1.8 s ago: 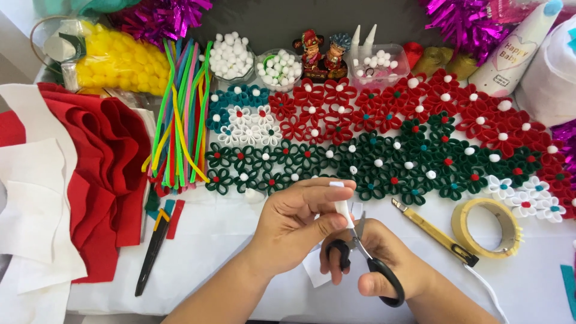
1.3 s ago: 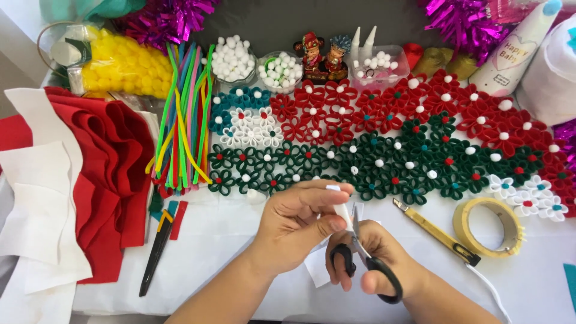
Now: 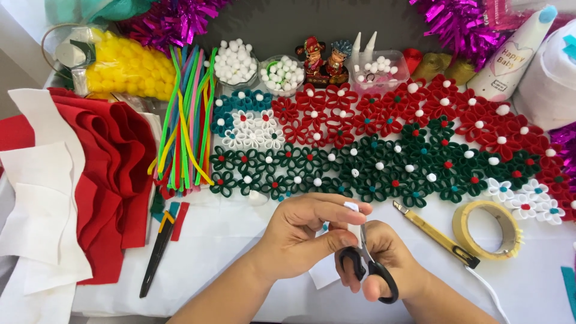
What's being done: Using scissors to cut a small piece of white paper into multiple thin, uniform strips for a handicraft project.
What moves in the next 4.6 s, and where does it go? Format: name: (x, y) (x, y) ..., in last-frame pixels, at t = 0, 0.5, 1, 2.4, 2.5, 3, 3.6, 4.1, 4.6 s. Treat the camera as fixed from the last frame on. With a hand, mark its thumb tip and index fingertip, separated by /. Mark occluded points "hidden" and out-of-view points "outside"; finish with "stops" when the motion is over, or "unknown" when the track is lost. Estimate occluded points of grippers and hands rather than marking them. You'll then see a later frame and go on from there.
black-handled scissors: (364, 252) (418, 232) (400, 208) (394, 232) (431, 217) (419, 243) (412, 214) stops
narrow folded white paper piece: (353, 221) (354, 223) (350, 235) hidden hidden hidden hidden hidden hidden
small white paper piece: (323, 274) (323, 274) (323, 274) (333, 235) (358, 215) (345, 206) (353, 208) (345, 209) (342, 211)
left hand: (354, 239)/(357, 220) (357, 239)/(355, 205) (350, 224)/(331, 166) (307, 179)/(296, 159) (338, 205)/(325, 169) (344, 204)/(346, 196) (353, 211)/(347, 201) (354, 214)/(343, 182) (352, 208)/(335, 186)
right hand: (373, 289)/(356, 286) (434, 266)/(357, 240) (371, 231)/(397, 203) (348, 243)/(377, 207) (364, 224)/(418, 193) (364, 232)/(422, 210) (360, 223)/(402, 195) (362, 221)/(394, 204) (357, 223)/(394, 205)

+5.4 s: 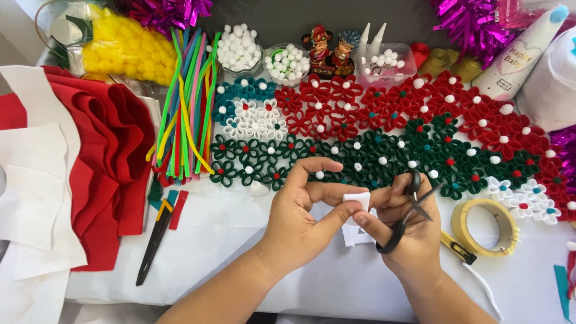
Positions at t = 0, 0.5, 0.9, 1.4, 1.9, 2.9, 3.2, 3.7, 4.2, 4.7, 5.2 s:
black-handled scissors: (414, 205) (426, 207) (436, 201) (441, 195) (424, 204) (354, 241) (362, 237) (362, 232) (365, 231) (370, 235) (410, 228)
small white paper piece: (356, 202) (365, 203) (366, 207) (368, 211) (365, 204) (335, 174) (349, 191) (349, 192) (353, 197) (359, 206) (361, 214)
left hand: (359, 206)/(339, 171) (360, 204)/(338, 175) (363, 212)/(343, 181) (359, 212)/(338, 182) (355, 204)/(369, 200) (329, 187)/(329, 160) (344, 202)/(349, 179) (344, 205)/(342, 179) (346, 208)/(347, 187) (351, 214)/(357, 195) (358, 220)/(336, 185)
right hand: (360, 215)/(393, 193) (367, 213)/(406, 191) (377, 210)/(410, 189) (384, 205)/(413, 187) (365, 220)/(404, 192) (360, 283)/(322, 271) (371, 278)/(321, 244) (369, 267)/(346, 276) (373, 266)/(349, 275) (376, 264)/(356, 272) (370, 260)/(391, 209)

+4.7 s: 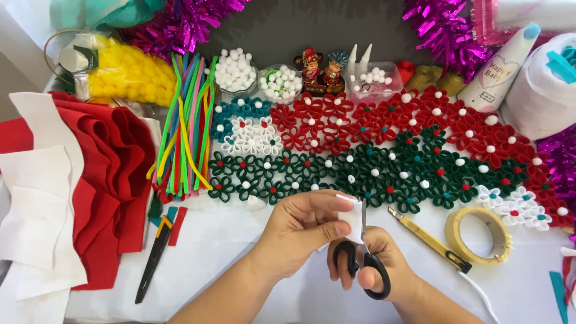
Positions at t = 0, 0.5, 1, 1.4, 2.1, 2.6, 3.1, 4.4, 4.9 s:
black-handled scissors: (363, 247) (400, 238) (407, 252) (424, 314) outside outside outside outside outside
small white paper piece: (352, 219) (354, 226) (374, 240) (373, 310) outside outside outside outside outside
small white paper rectangle: hidden hidden (320, 242) (316, 274) outside stops
left hand: (344, 226)/(349, 208) (351, 232)/(329, 199) (313, 243)/(313, 225) (350, 322)/(343, 272) outside outside outside outside outside
right hand: (368, 274)/(351, 284) (363, 271)/(383, 221) (368, 255)/(397, 238) outside/(413, 298) outside outside outside outside outside

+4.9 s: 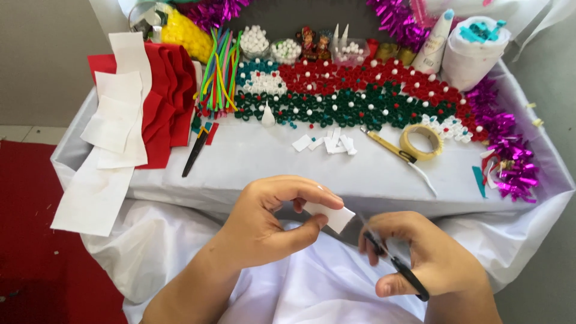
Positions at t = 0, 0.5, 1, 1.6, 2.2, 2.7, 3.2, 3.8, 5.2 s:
black-handled scissors: (383, 249) (366, 246) (362, 245) (363, 244) (362, 246) (364, 234) (350, 240) (351, 241) (340, 235)
small white paper piece: (331, 215) (336, 224) (337, 224) (333, 221) (337, 226) (347, 204) (339, 210) (341, 213) (319, 190)
left hand: (325, 217)/(340, 208) (328, 226)/(346, 217) (328, 226)/(348, 217) (322, 221)/(341, 212) (326, 227)/(347, 218) (327, 215)/(328, 211) (326, 206)/(329, 220) (329, 210)/(330, 225) (308, 185)/(328, 194)
right hand: (378, 289)/(370, 262) (359, 290)/(398, 258) (356, 286)/(398, 258) (351, 278)/(402, 256) (350, 279)/(399, 256) (349, 264)/(381, 252) (334, 267)/(357, 258) (337, 267)/(356, 258) (330, 253)/(346, 253)

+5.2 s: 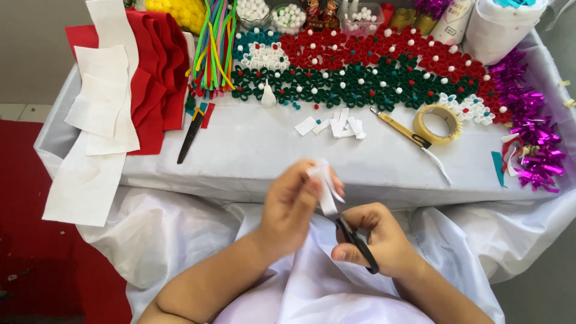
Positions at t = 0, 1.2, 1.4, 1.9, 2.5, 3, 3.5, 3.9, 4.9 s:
black-handled scissors: (347, 232) (400, 170) (395, 165) (426, 169) (430, 175) (357, 205) (362, 200) (361, 198) (365, 216)
small white paper rectangle: (306, 126) (302, 132) (330, 143) (358, 165) (361, 169) (351, 149) (358, 153) (355, 154) (337, 185)
left hand: (313, 183)/(335, 191) (303, 137)/(302, 132) (334, 144)/(309, 131) (347, 162)/(343, 157) (348, 168)/(361, 161) (339, 166)/(340, 150) (346, 170)/(348, 155) (344, 172)/(341, 147) (335, 192)/(354, 185)
right hand: (335, 254)/(352, 249) (374, 178)/(378, 183) (364, 182)/(382, 160) (368, 177)/(417, 158) (376, 172)/(418, 157) (334, 229)/(348, 224) (342, 222)/(357, 222) (341, 222)/(360, 222) (352, 250)/(400, 230)

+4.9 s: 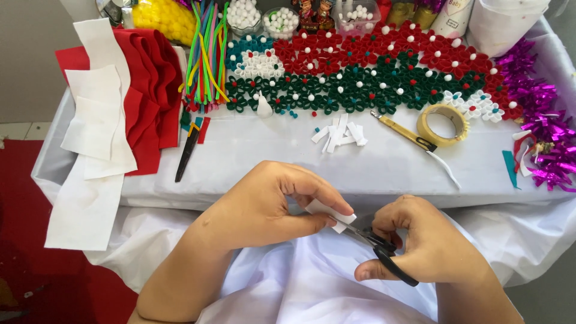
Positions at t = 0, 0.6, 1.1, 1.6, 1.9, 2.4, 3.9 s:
black-handled scissors: (367, 238) (366, 238) (372, 239) (368, 238) (368, 238) (365, 236) (410, 195)
small white paper rectangle: (332, 215) (333, 220) (338, 222) (337, 221) (338, 222) (339, 223) (339, 201)
left hand: (332, 221)/(350, 214) (334, 226)/(353, 220) (316, 222)/(335, 207) (325, 221)/(341, 209) (325, 220)/(343, 209) (327, 222)/(344, 211) (330, 203)/(340, 188)
right hand: (355, 276)/(405, 251) (355, 277)/(405, 249) (359, 276)/(407, 250) (355, 274)/(408, 248) (356, 276)/(405, 248) (357, 272)/(406, 243) (368, 220)/(394, 189)

